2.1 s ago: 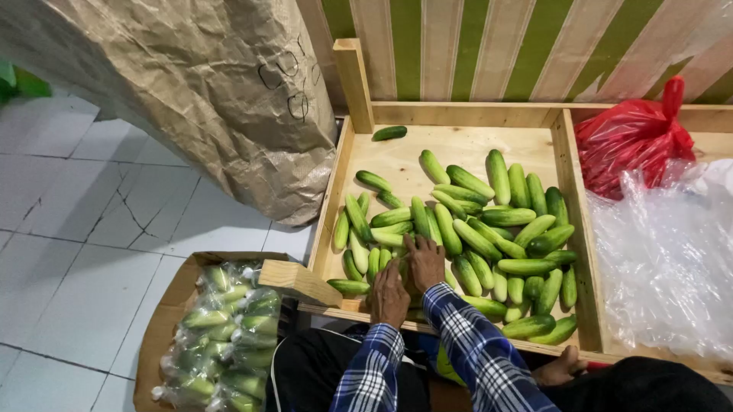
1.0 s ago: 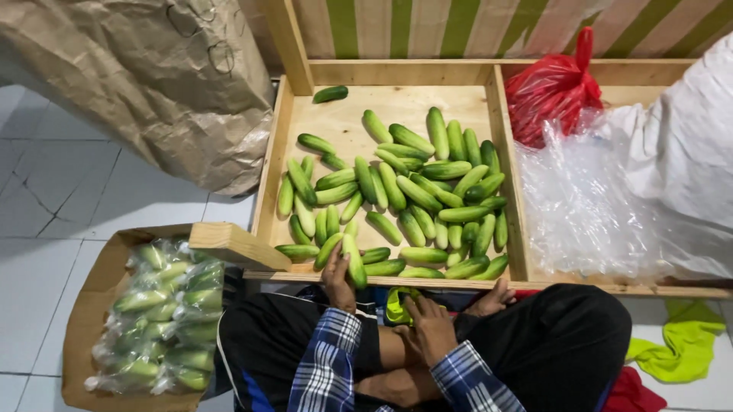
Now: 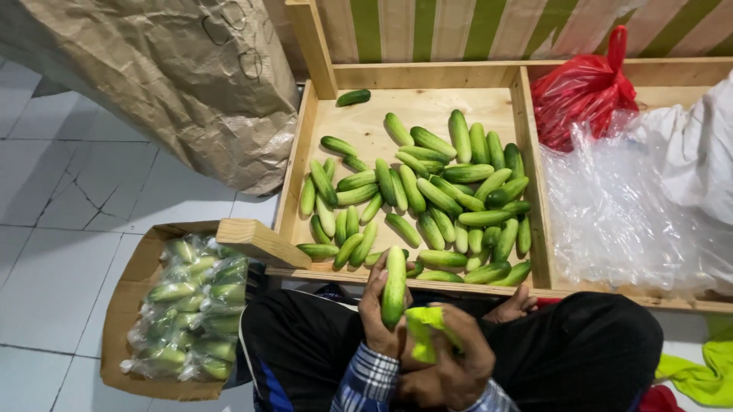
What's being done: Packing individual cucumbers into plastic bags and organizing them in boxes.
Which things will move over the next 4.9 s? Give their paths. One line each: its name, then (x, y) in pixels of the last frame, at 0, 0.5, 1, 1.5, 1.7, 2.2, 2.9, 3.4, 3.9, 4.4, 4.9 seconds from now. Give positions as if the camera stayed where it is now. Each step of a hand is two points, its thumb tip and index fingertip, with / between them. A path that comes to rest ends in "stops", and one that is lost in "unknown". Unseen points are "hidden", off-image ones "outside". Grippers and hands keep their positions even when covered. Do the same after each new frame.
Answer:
light green cucumber: (394, 287) (418, 301) (422, 307) (424, 310) (408, 301) (414, 305) (417, 300) (415, 297) (412, 294) (439, 270) (533, 218)
neon yellow-green cloth: (427, 331) (442, 282) (445, 278) (448, 274) (428, 337) (438, 301) (431, 346) (427, 339) (440, 272) (425, 317) (425, 317)
left hand: (383, 272)/(393, 252) (410, 287)/(418, 266) (416, 289)/(422, 267) (416, 287)/(426, 268) (395, 283)/(410, 265) (406, 285)/(413, 269) (404, 278)/(416, 272) (406, 274)/(415, 265) (402, 275)/(416, 266) (431, 247)/(442, 248) (537, 195)/(533, 200)
right hand: (437, 334)/(439, 316) (446, 282)/(448, 261) (450, 283)/(446, 258) (453, 277)/(449, 254) (424, 332)/(429, 323) (445, 315)/(435, 293) (430, 359)/(426, 339) (429, 353)/(421, 330) (444, 269)/(454, 252) (467, 281)/(465, 267) (567, 204)/(572, 200)

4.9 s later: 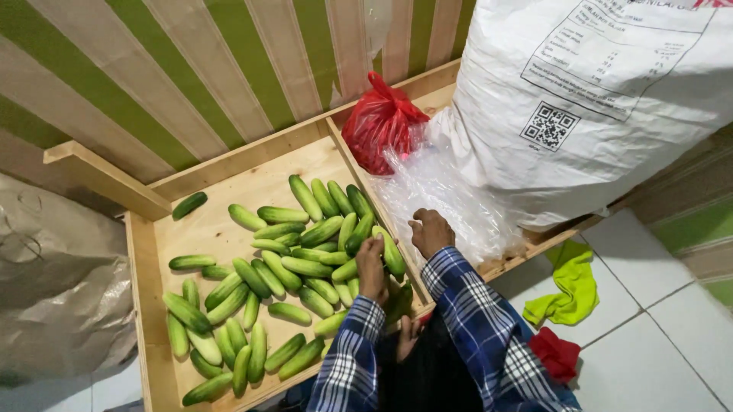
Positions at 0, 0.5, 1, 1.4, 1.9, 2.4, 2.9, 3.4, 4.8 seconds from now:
light green cucumber: (389, 252) (394, 228) (376, 208) (359, 231) (324, 328) (253, 379) (254, 403) (254, 411) (315, 349)
small clear plastic bag: hidden hidden (388, 190) (387, 226) (356, 307) (312, 357) (305, 352) (288, 366) (282, 351)
left hand: (381, 233)/(383, 235) (403, 210)/(391, 218) (394, 195)/(384, 199) (386, 222)/(376, 220) (345, 318)/(343, 314) (276, 353)/(268, 343) (275, 376)/(271, 369) (260, 373)/(263, 378) (296, 389)/(292, 387)
right hand: (412, 223)/(414, 217) (413, 210)/(418, 204) (402, 213)/(396, 207) (388, 218)/(386, 213) (362, 273)/(360, 268) (326, 321)/(322, 317) (321, 317)/(319, 320) (294, 354)/(286, 330) (293, 378)/(308, 360)

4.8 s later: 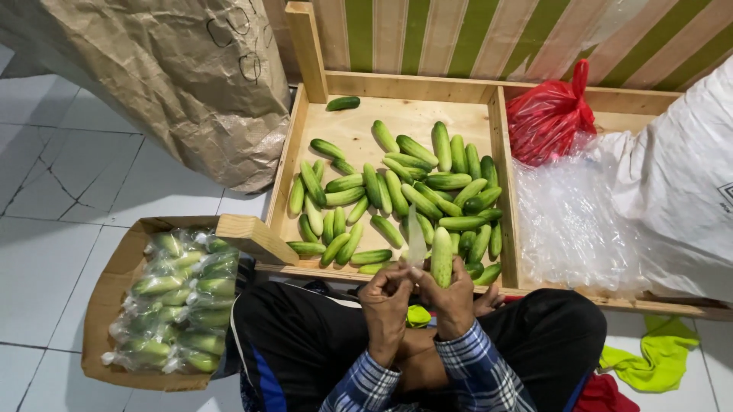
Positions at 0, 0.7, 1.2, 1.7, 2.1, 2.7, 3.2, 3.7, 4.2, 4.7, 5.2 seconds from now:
light green cucumber: (441, 257) (443, 265) (453, 275) (443, 271) (438, 265) (420, 267) (422, 268) (437, 263) stops
small clear plastic bag: (413, 244) (410, 254) (413, 261) (440, 269) (438, 262) (418, 264) (422, 264) (436, 260) stops
left hand: (410, 278)/(410, 274) (402, 277)/(401, 276) (398, 263)/(400, 252) (432, 259)/(439, 255) (433, 247)/(446, 246) (422, 254)/(426, 244) (409, 267)/(417, 239) (425, 248)/(423, 247) (424, 247)/(430, 241) (437, 260)/(431, 243) (440, 248)/(437, 246)
right hand: (415, 268)/(428, 263) (413, 274)/(442, 265) (460, 294)/(461, 264) (436, 278)/(442, 256) (445, 272)/(447, 234) (450, 269)/(425, 253) (444, 271)/(439, 275) (462, 254)/(453, 240) (464, 249)/(465, 244) (452, 256)/(455, 247) (451, 253)/(454, 242)

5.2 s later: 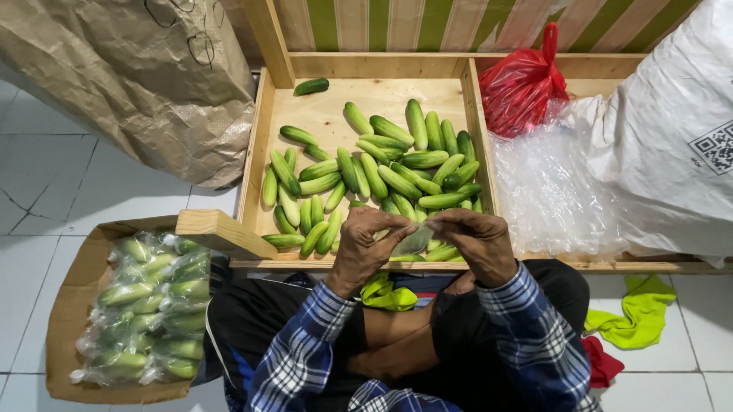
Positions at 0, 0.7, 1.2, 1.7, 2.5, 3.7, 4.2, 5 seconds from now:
light green cucumber: (415, 240) (411, 253) (417, 255) (414, 271) (417, 264) (420, 270) (421, 279) (400, 294)
small clear plastic bag: (415, 238) (412, 249) (420, 245) (417, 264) (417, 258) (421, 264) (422, 271) (402, 287)
left hand: (416, 225)/(413, 223) (421, 233)/(418, 223) (420, 238)/(422, 230) (417, 252)/(426, 246) (410, 250)/(415, 243) (414, 261)/(424, 254) (418, 264)/(420, 255) (412, 252)/(420, 257)
right hand: (428, 229)/(431, 218) (420, 238)/(433, 221) (431, 230)/(437, 230) (425, 252)/(420, 228) (423, 248)/(424, 235) (422, 263)/(430, 246) (429, 264)/(428, 249) (413, 245)/(410, 226)

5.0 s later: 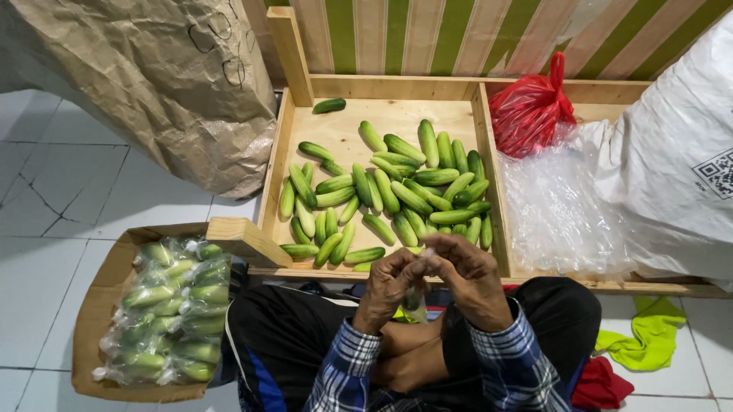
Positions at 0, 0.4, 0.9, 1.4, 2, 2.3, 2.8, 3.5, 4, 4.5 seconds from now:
light green cucumber: (413, 302) (413, 308) (411, 308) (414, 306) (404, 255) (405, 226) (394, 259) (398, 260) hidden hidden
small clear plastic bag: (416, 295) (414, 305) (412, 307) (415, 306) (406, 252) (405, 226) (395, 268) (393, 269) (384, 267) (362, 264)
left hand: (425, 263)/(433, 268) (411, 255)/(419, 261) (417, 259)/(418, 270) (419, 260)/(421, 273) (396, 239)/(398, 224) (389, 250)/(424, 257) (399, 269)/(408, 265) (386, 281)/(387, 285) (376, 277)/(382, 272) (356, 265)/(351, 260)
right hand: (427, 256)/(425, 238) (434, 248)/(433, 226) (422, 264)/(419, 249) (424, 259)/(425, 254) (410, 238)/(411, 228) (419, 243)/(416, 233) (412, 309)/(411, 304) (405, 310)/(404, 306) (389, 271)/(385, 274) (366, 261)/(364, 255)

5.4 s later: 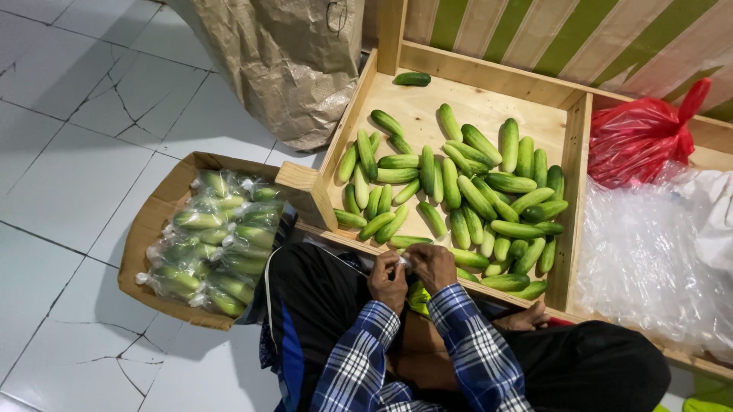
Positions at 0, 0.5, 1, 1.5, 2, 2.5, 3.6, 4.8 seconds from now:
small clear plastic bag: (404, 262) (418, 254) (430, 252) (404, 262) (403, 263) (405, 259) (404, 255) (401, 251)

